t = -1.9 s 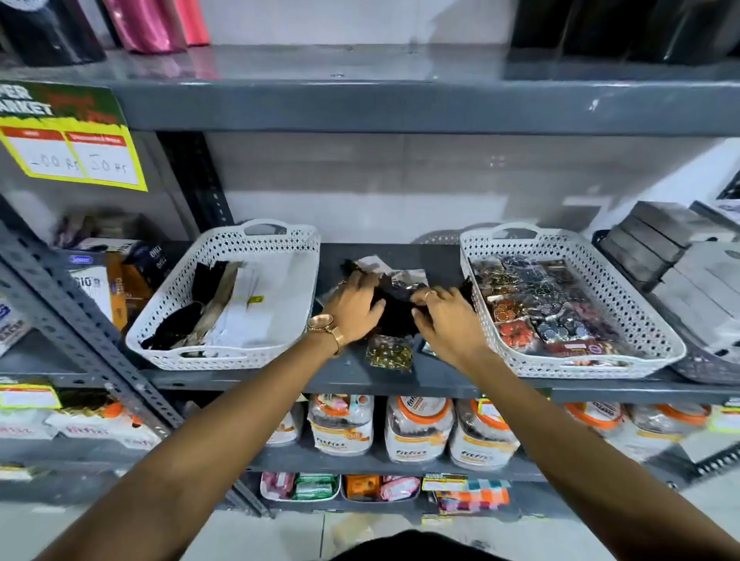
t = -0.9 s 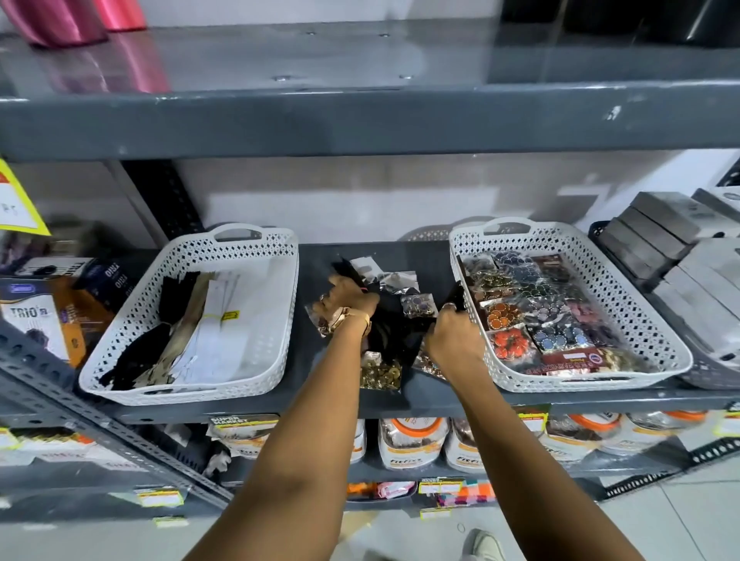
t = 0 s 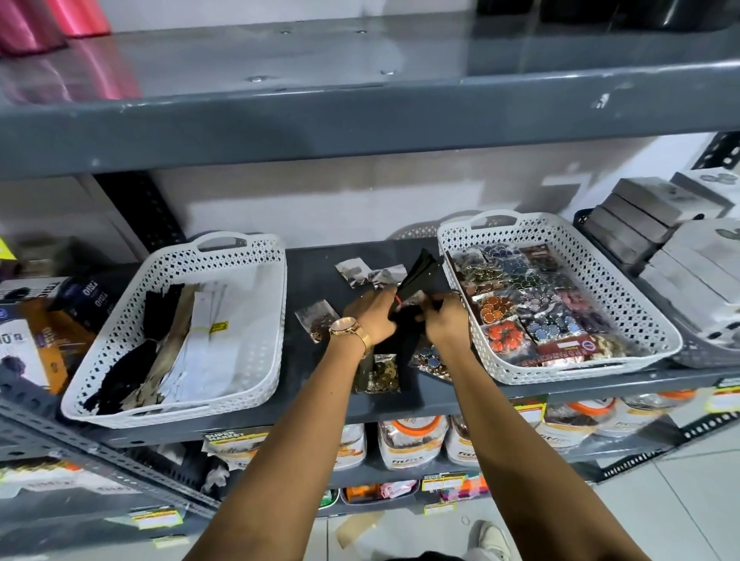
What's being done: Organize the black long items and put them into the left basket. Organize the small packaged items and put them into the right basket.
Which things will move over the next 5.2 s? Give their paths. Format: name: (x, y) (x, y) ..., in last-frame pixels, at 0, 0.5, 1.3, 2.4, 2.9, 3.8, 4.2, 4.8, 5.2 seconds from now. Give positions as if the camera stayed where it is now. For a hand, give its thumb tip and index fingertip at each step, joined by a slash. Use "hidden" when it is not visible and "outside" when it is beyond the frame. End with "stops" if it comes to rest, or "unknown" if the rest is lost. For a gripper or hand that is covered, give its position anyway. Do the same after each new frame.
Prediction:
black zipper bundle: (393, 305) (338, 244) (298, 275) (335, 310) (318, 315) (315, 322) stops
dark brown zipper bundle: (416, 324) (360, 245) (325, 255) (357, 313) (350, 303) (370, 304) stops
packet of gold buttons: (379, 374) (379, 374) (355, 331) (390, 328) (389, 323) (409, 331) (409, 331) (409, 331) (406, 325)
packet of blue buttons: (430, 361) (430, 361) (410, 295) (454, 333) (455, 332) (469, 319) (469, 319) (469, 319) (449, 341)
packet of pink buttons: (354, 272) hidden hidden (425, 289) (429, 286) (410, 291) (513, 248) (559, 328) (561, 328)
packet of black gold-rimmed buttons: (388, 275) (388, 275) hidden (393, 293) (393, 289) (392, 283) (472, 250) (529, 327) (510, 338)
left hand: (393, 325)/(394, 293) (363, 266)/(350, 248) (337, 269)/(315, 263) (361, 301)/(339, 295) (370, 334)/(350, 300) (402, 288)/(392, 290) (477, 253)/(476, 241) (532, 332)/(530, 307) (401, 329)/(390, 320)
right hand: (423, 294)/(428, 305) (360, 338)/(389, 298) (326, 294)/(344, 264) (384, 319)/(396, 291) (382, 328)/(396, 292) (421, 287)/(420, 278) (514, 243)/(508, 241) (577, 320)/(594, 308) (442, 346)/(433, 335)

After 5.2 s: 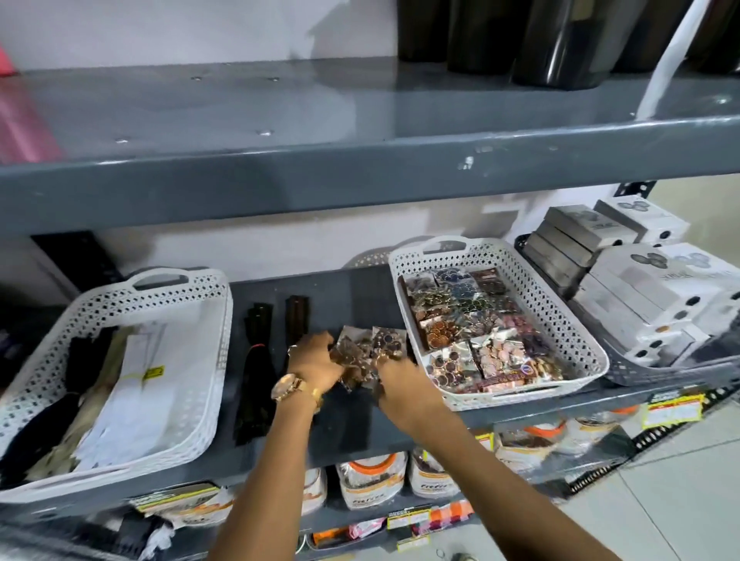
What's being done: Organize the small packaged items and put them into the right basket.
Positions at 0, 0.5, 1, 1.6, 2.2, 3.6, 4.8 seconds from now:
packet of gold buttons: (349, 361) (316, 359) (336, 325) (443, 318) (444, 338) stops
packet of blue buttons: (379, 382) (362, 401) (364, 373) (483, 315) hidden (485, 322) (485, 322)
packet of brown buttons: hidden (352, 346) (352, 346) (352, 346) hidden (438, 296) (428, 309)
packet of dark round buttons: (388, 342) (388, 342) (388, 342) (388, 342) (388, 342) (481, 291) (465, 301)
left hand: (347, 364)/(337, 355) (319, 360)/(309, 357) (324, 316)/(326, 314) (429, 312)/(440, 304) (374, 331)/(355, 317) (427, 295)/(434, 278) (361, 273)/(356, 245)
right hand: (386, 381)/(378, 369) (385, 394)/(379, 362) (371, 371)/(370, 353) (475, 301)/(479, 293) (404, 293)/(396, 288) (475, 287)/(481, 286) (434, 245)/(438, 244)

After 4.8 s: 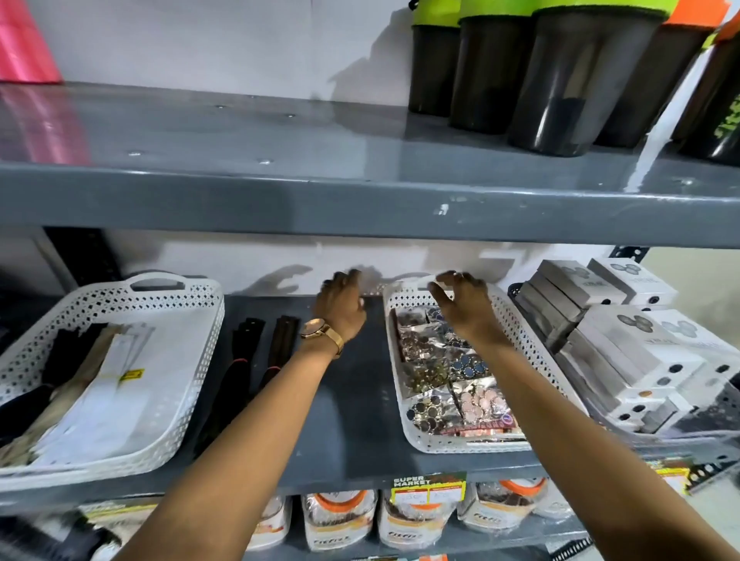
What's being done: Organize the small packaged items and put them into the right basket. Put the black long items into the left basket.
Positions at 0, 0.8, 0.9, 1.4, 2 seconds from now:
black zipper bundle: (236, 376) (238, 363) (236, 361) (111, 298) (126, 365)
dark brown zipper bundle: (279, 356) (244, 374) (241, 372) (126, 312) (135, 364)
left hand: (350, 301)/(349, 274) (242, 395)/(240, 379) (238, 372)/(241, 347) (120, 320)/(128, 277) (134, 404)/(136, 374)
right hand: (424, 283)/(429, 283) (263, 373)/(283, 372) (268, 358)/(284, 356) (183, 309)/(182, 273) (138, 406)/(150, 384)

